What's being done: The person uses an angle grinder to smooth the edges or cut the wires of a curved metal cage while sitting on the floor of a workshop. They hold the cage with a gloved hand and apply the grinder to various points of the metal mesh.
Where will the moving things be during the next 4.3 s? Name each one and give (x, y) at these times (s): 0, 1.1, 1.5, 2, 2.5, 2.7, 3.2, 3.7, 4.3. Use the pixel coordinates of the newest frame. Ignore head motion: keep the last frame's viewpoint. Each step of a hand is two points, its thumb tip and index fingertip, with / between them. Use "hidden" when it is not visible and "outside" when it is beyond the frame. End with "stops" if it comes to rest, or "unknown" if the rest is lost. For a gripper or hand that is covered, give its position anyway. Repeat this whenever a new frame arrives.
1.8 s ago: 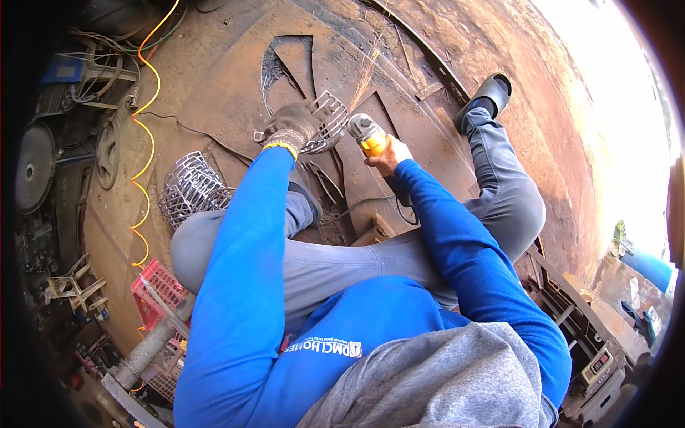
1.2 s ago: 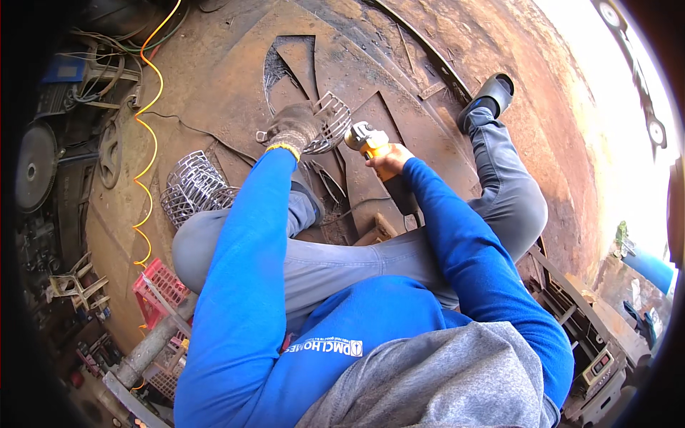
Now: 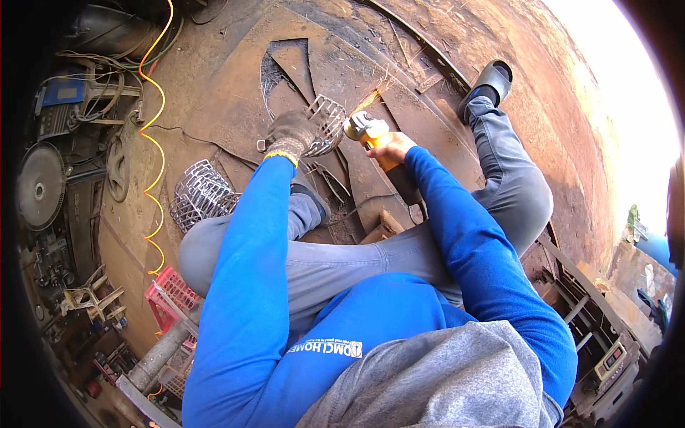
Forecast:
left hand: (325, 116)/(306, 118) (321, 117)/(303, 119) (322, 118)/(305, 120) (317, 117)/(300, 118) (324, 124)/(314, 127) stops

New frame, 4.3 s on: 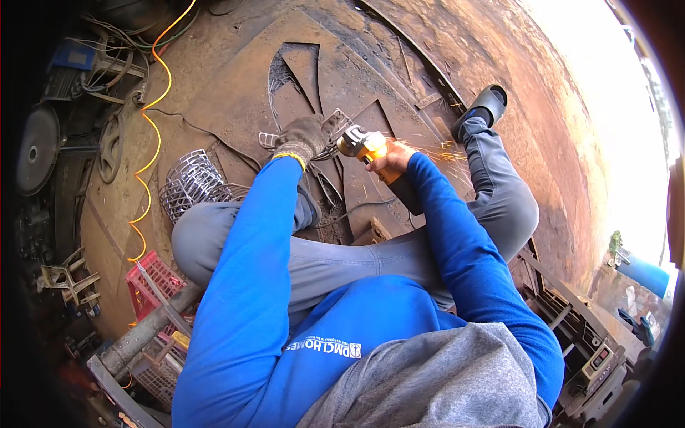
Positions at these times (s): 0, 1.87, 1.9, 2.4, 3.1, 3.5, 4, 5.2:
yellow and black angle grinder: (382, 165) (385, 161) (386, 161) (381, 155) stops
right hand: (368, 167)/(370, 156) (374, 155)/(373, 151) (374, 156)/(373, 152) (369, 164)/(374, 150) (372, 162)/(375, 148) (375, 167)/(380, 148) (379, 165)/(388, 145) (374, 161)/(374, 146)

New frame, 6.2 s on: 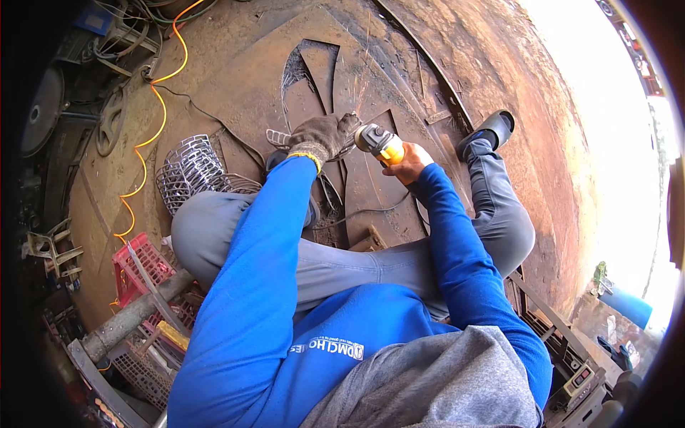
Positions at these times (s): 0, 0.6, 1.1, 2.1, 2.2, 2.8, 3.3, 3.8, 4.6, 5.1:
yellow and black angle grinder: (394, 155) (390, 157) (386, 156) (386, 163) (379, 159) (379, 172) stops
left hand: (351, 117)/(335, 125) (352, 118)/(334, 125) (349, 114)/(336, 122) (341, 105)/(321, 124) (336, 105)/(314, 119) (342, 100)/(319, 111) (340, 104)/(320, 113) (338, 105)/(316, 113) stops
right hand: (386, 171)/(392, 157) (383, 169)/(387, 157) (381, 173)/(385, 157) (375, 150)/(377, 151) (369, 145)/(372, 146) (367, 161)/(369, 159) stops

